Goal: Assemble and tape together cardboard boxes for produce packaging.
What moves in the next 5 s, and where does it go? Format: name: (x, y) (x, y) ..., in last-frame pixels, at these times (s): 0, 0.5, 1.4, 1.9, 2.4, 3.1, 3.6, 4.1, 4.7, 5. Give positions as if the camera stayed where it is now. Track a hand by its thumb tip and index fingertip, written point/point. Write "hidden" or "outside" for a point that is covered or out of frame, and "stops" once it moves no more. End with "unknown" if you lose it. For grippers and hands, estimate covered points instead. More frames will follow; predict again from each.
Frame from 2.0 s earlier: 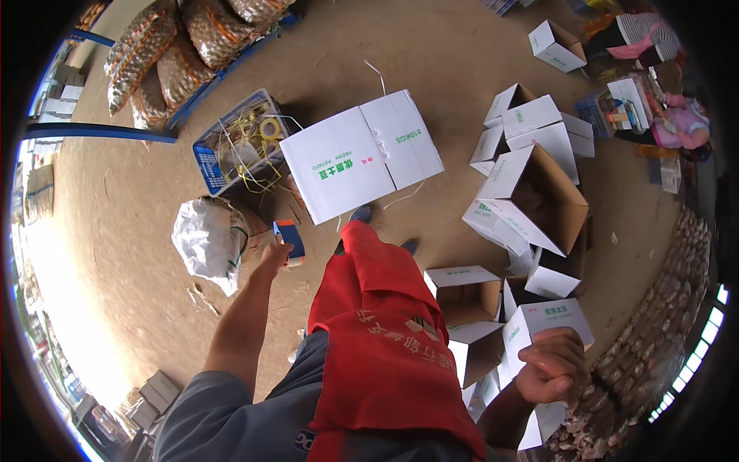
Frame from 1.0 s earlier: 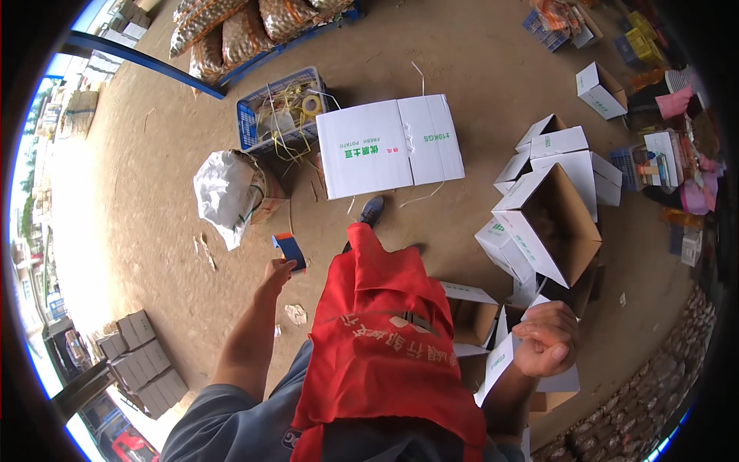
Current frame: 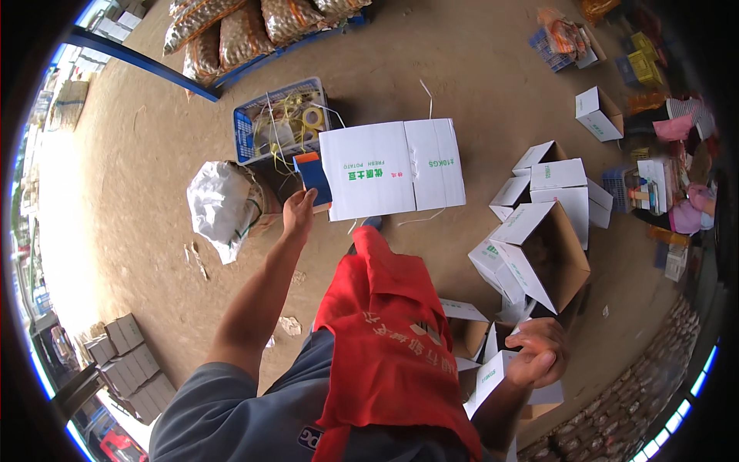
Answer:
blue and orange tape dispenser: (312, 179) (291, 278) (245, 226) (276, 162) (299, 163) (294, 169) (279, 217) (305, 192) (330, 185) (320, 183)
white potato cardboard box: (393, 167) (393, 167) (393, 167) (393, 167) (387, 182) (414, 185) (404, 195) (397, 181) (396, 171) (399, 170)
left hand: (314, 192)/(314, 201) (292, 272)/(287, 275) (255, 239)/(252, 252) (266, 190)/(266, 198) (279, 185)/(281, 192) (272, 193)/(275, 198) (260, 240)/(263, 245) (286, 218)/(286, 222) (322, 203)/(318, 212) (312, 202)/(310, 208)
right hand: (552, 353)/(521, 340) (538, 364)/(516, 357) (362, 258)/(364, 254) (355, 214)/(358, 231) (380, 227)/(379, 231) (476, 216)/(481, 224) (442, 146)/(461, 150) (461, 174)/(477, 173) (468, 203)/(478, 211) (476, 215)/(476, 229)

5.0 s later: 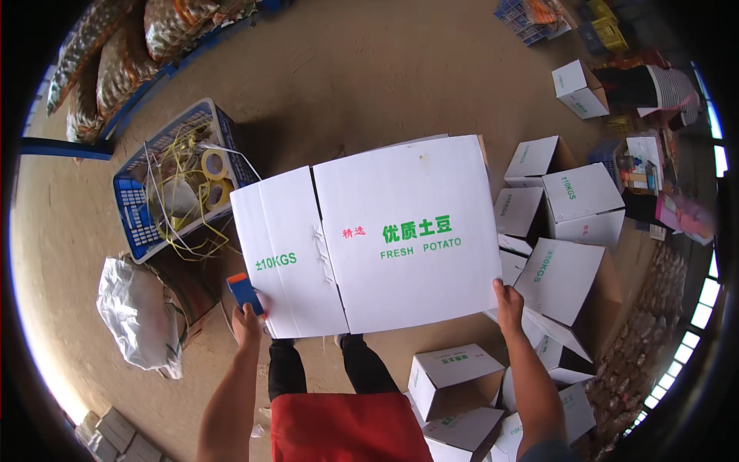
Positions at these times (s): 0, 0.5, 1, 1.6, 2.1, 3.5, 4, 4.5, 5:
blue and orange tape dispenser: (245, 295) (198, 317) (127, 225) (89, 240) (244, 284) (310, 184) stops
white potato cardboard box: (369, 240) (358, 313) (354, 316) (371, 304) (444, 227) (344, 285) (351, 303) (350, 329) (338, 334)
left hand: (245, 304)/(246, 309) (188, 319)/(199, 329) (186, 274)/(160, 262) (112, 274)/(114, 266) (267, 312)/(262, 305) (326, 353)/(333, 312) (333, 384)/(330, 339) (320, 371)/(333, 361) (396, 414)/(402, 394)
right hand: (495, 280)/(494, 295) (538, 326)/(526, 327) (509, 317)/(514, 328) (379, 323)/(373, 298) (503, 285)/(505, 275) (379, 312)/(375, 285) (402, 289)/(405, 246) (412, 278)/(420, 273) (340, 235)/(360, 227)

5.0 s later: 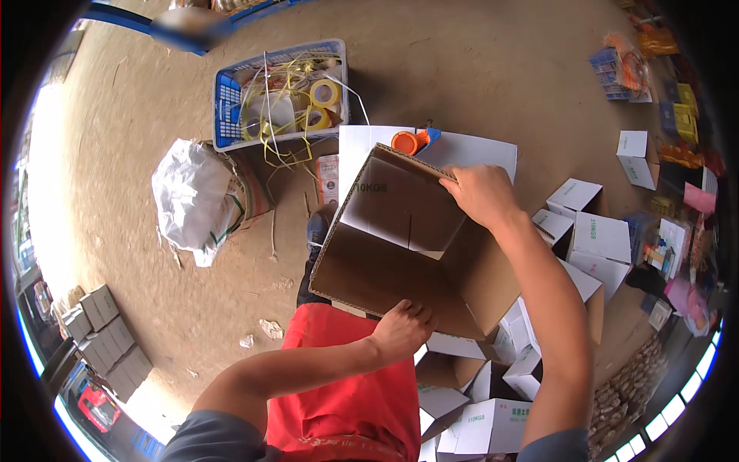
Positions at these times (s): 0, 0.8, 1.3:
white potato cardboard box: (416, 245) (430, 228) (440, 233)
left hand: (418, 331)/(428, 317) (345, 253)/(337, 213) (365, 245)/(381, 216)
right hand: (445, 181)/(456, 181) (402, 161)/(430, 159) (411, 166)/(426, 157)

